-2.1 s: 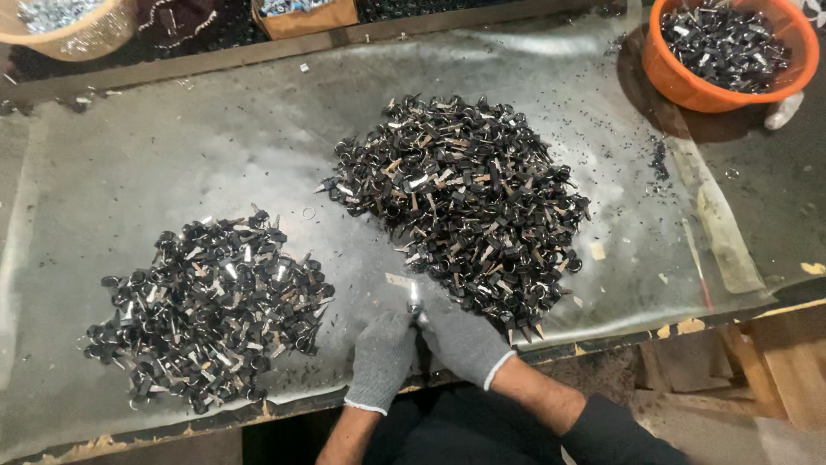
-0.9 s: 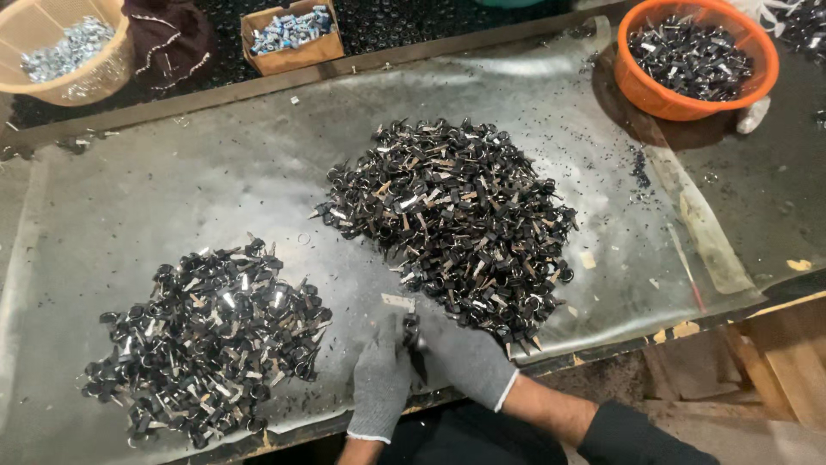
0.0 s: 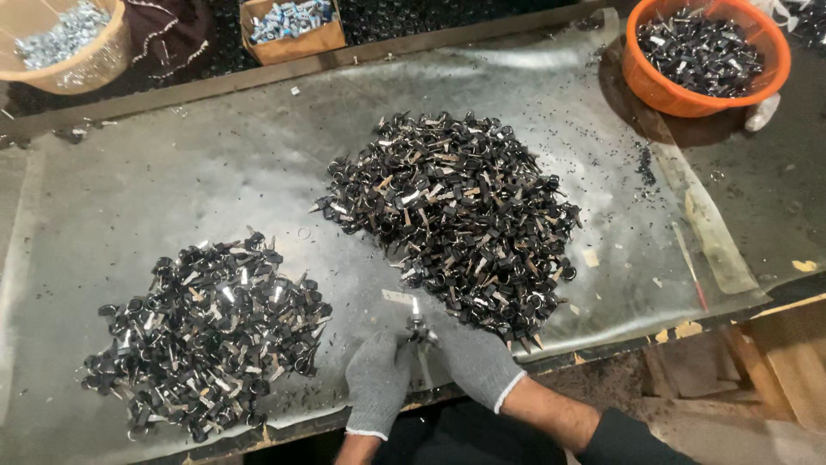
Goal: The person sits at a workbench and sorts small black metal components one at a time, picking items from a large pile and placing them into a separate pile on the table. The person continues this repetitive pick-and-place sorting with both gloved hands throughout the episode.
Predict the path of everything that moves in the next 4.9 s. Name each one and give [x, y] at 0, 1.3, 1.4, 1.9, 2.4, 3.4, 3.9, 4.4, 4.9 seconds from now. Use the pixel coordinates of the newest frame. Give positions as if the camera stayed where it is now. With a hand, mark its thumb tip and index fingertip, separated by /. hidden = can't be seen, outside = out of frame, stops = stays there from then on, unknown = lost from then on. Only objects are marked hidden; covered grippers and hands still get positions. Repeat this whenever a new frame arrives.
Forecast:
small silver metal tool: [430, 335] [425, 337] [424, 336] [423, 335] [428, 337] [417, 368] [429, 333] [429, 334] [425, 338]
left hand: [408, 346]/[401, 344] [409, 351]/[406, 344] [410, 348]/[409, 332] [405, 345]/[404, 327] [407, 346]/[403, 336] [407, 341]/[416, 307] [408, 344]/[407, 330] [408, 348]/[406, 330] [409, 339]/[406, 320]
right hand: [443, 349]/[436, 312] [430, 347]/[421, 315] [432, 346]/[422, 308] [424, 345]/[425, 318] [424, 347]/[422, 330] [421, 384]/[425, 362] [424, 344]/[427, 329] [428, 351]/[433, 325] [438, 338]/[434, 326]

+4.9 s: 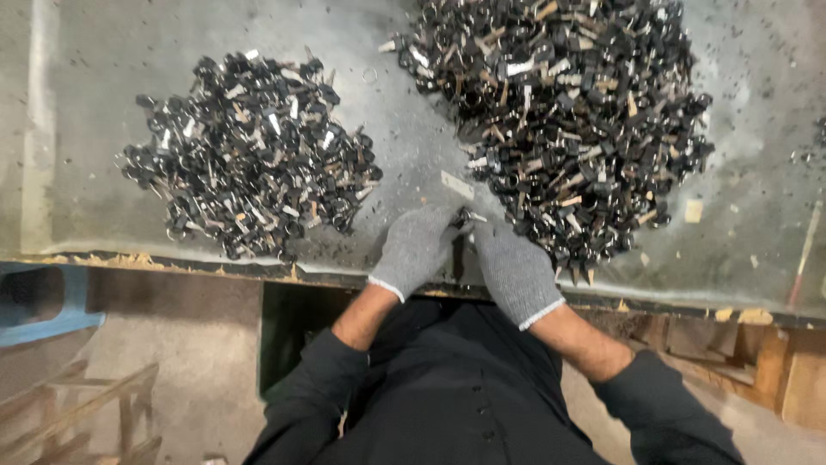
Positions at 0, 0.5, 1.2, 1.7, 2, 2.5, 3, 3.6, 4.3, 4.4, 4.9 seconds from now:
small silver metal tool: [471, 236] [472, 228] [468, 226] [470, 225] [477, 226] [458, 231] [476, 220] [464, 241] [473, 230] stops
left hand: [453, 231]/[456, 211] [451, 230]/[450, 218] [444, 234]/[450, 224] [448, 236]/[448, 225] [447, 234]/[451, 218] [441, 237]/[455, 215] [442, 237]/[441, 219] [447, 247]/[441, 245] [447, 235]/[440, 233] [445, 238]/[437, 236] [447, 244]/[450, 230]
right hand: [485, 241]/[484, 228] [468, 241]/[477, 204] [464, 243]/[475, 225] [470, 238]/[480, 231] [469, 235]/[480, 231] [468, 240]/[477, 198] [470, 237]/[485, 213] [455, 259]/[456, 251] [466, 246]/[472, 209] [470, 241]/[480, 209] [470, 246]/[474, 232]

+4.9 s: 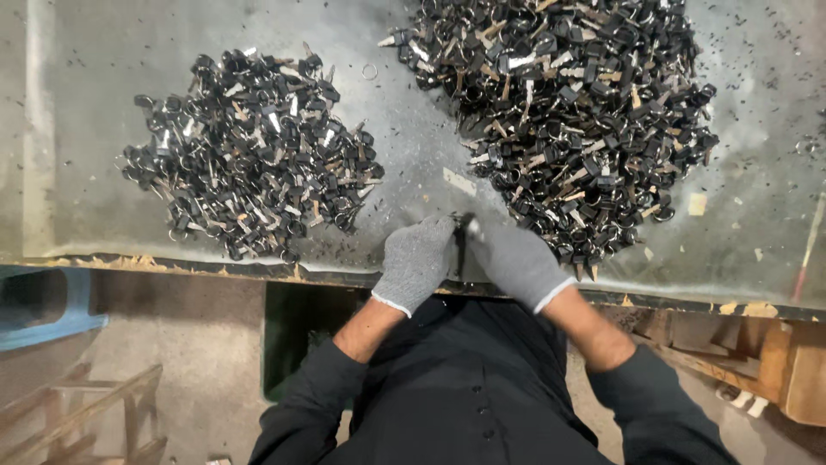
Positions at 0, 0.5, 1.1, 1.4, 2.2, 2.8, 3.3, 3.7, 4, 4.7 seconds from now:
small silver metal tool: [474, 230] [471, 231] [469, 232] [468, 230] [460, 234] [465, 243] [472, 230] [485, 236] [491, 270] [493, 223]
black-headed keys on a ring: hidden hidden hidden hidden hidden hidden hidden hidden [476, 258] [461, 211]
left hand: [450, 241]/[453, 227] [445, 234]/[442, 230] [444, 234]/[446, 230] [445, 230]/[449, 226] [445, 238]/[445, 234] [445, 243]/[444, 235] [454, 242]/[439, 233] [477, 174]/[476, 159] [467, 260]/[473, 241] [459, 235]/[439, 192]
right hand: [473, 243]/[477, 229] [486, 231]/[489, 225] [479, 236]/[488, 226] [475, 234]/[478, 197] [475, 240]/[479, 229] [475, 251]/[479, 240] [470, 246]/[479, 205] [474, 249]/[488, 217] [476, 279]/[483, 245] [487, 245]/[507, 241]

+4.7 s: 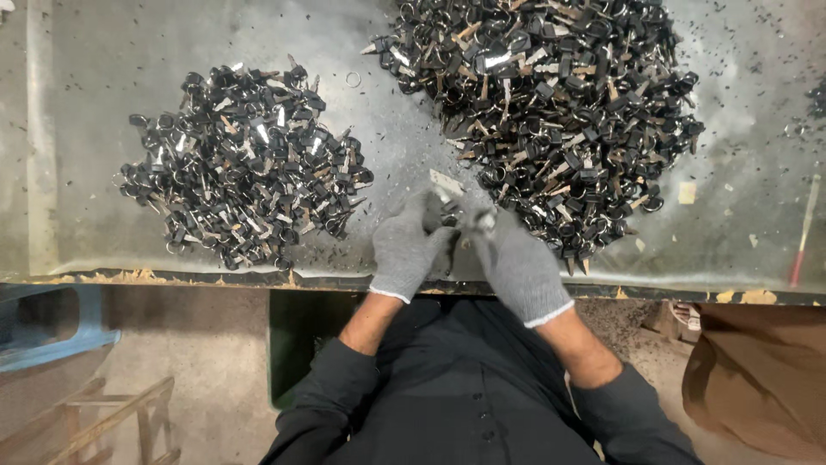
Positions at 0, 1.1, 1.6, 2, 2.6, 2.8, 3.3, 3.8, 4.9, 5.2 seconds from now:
small silver metal tool: [484, 222] [466, 227] [463, 227] [461, 226] [463, 228] [462, 229] [474, 218] [465, 230] [466, 255] [476, 238]
left hand: [450, 235]/[428, 194] [448, 236]/[441, 231] [445, 236]/[446, 214] [448, 231]/[447, 219] [444, 238]/[446, 230] [443, 236]/[447, 224] [444, 236]/[434, 200] [441, 237]/[445, 222] [437, 225]/[456, 199] [452, 239]/[460, 221]
right hand: [479, 244]/[499, 239] [473, 237]/[481, 227] [479, 234]/[480, 219] [467, 243]/[477, 229] [474, 234]/[481, 225] [470, 234]/[477, 192] [472, 237]/[470, 221] [471, 240]/[479, 209] [464, 270]/[469, 263] [477, 249]/[487, 239]

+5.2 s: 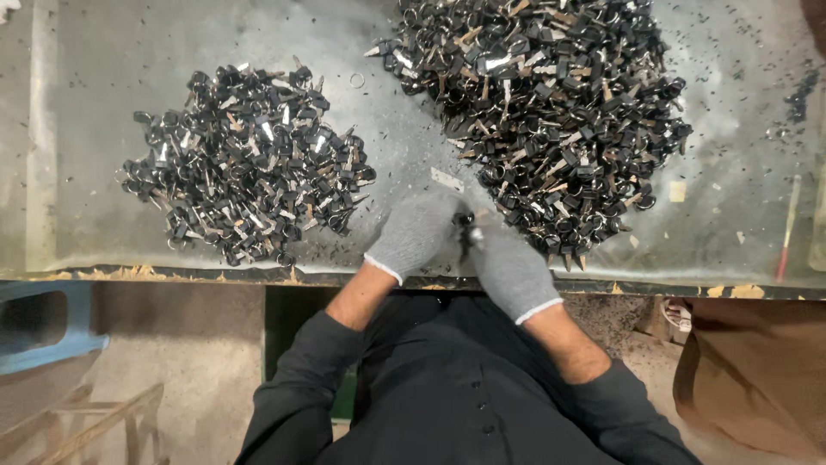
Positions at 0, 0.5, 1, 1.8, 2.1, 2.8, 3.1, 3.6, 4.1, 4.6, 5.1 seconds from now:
small silver metal tool: [475, 235] [461, 229] [463, 222] [461, 239] [465, 234] [470, 238] [474, 237] [478, 230] [460, 227] stops
black-headed keys on a ring: hidden hidden hidden hidden hidden hidden [480, 219] [462, 211] [465, 211] [464, 214] [459, 218]
left hand: [452, 237]/[459, 219] [442, 232]/[448, 221] [444, 234]/[447, 218] [445, 240]/[436, 241] [445, 241]/[440, 244] [466, 163]/[465, 148] [466, 231]/[475, 213] [440, 233]/[446, 205] [441, 232]/[449, 218] [444, 233]/[453, 208] [446, 234]/[454, 212]
right hand: [476, 245]/[485, 237] [473, 228]/[485, 220] [465, 242]/[474, 231] [472, 246]/[474, 240] [462, 245]/[470, 233] [471, 252]/[477, 214] [478, 252]/[485, 248] [477, 244]/[491, 217] [476, 232]/[480, 229] [480, 230]/[485, 212] [473, 235]/[479, 213]

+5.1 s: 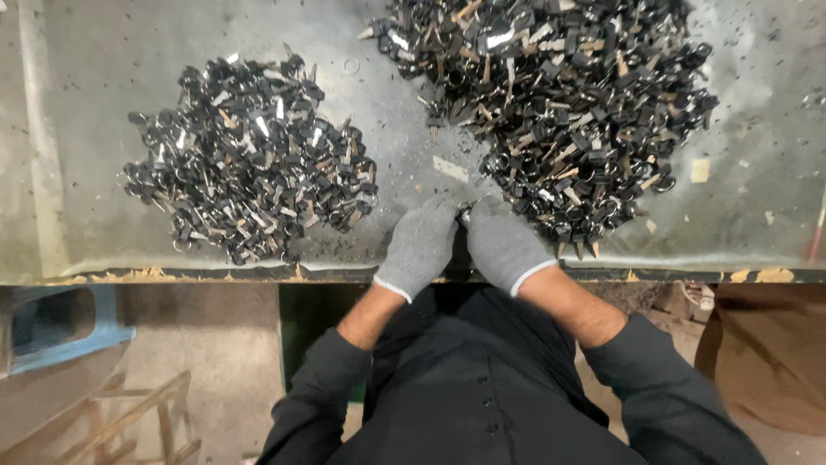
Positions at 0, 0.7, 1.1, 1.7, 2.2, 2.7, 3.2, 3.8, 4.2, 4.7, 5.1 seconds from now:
small silver metal tool: [466, 217] [469, 215] [471, 217] [460, 221] [469, 230] [475, 236] [477, 239] [487, 237] [470, 227] [466, 222] [477, 215]
black-headed keys on a ring: [465, 208] [470, 203] [459, 209] [455, 198] [463, 219] [456, 217] [463, 229] [444, 211] [457, 207] stops
left hand: [451, 225]/[459, 201] [450, 225]/[456, 205] [446, 229]/[456, 208] [444, 231]/[458, 205] [450, 231]/[442, 228] [451, 238]/[439, 239] [448, 237]/[442, 238] [444, 232]/[428, 202] [449, 226]/[445, 208] [445, 228]/[448, 217] [439, 229]/[446, 210]
right hand: [480, 225]/[486, 201] [483, 225]/[485, 211] [464, 235]/[468, 192] [476, 232]/[480, 219] [480, 238]/[488, 222] [471, 246]/[468, 200] [476, 246]/[483, 231] [487, 253]/[492, 223] [466, 242]/[469, 184] [475, 243]/[478, 196] [474, 231]/[484, 201]

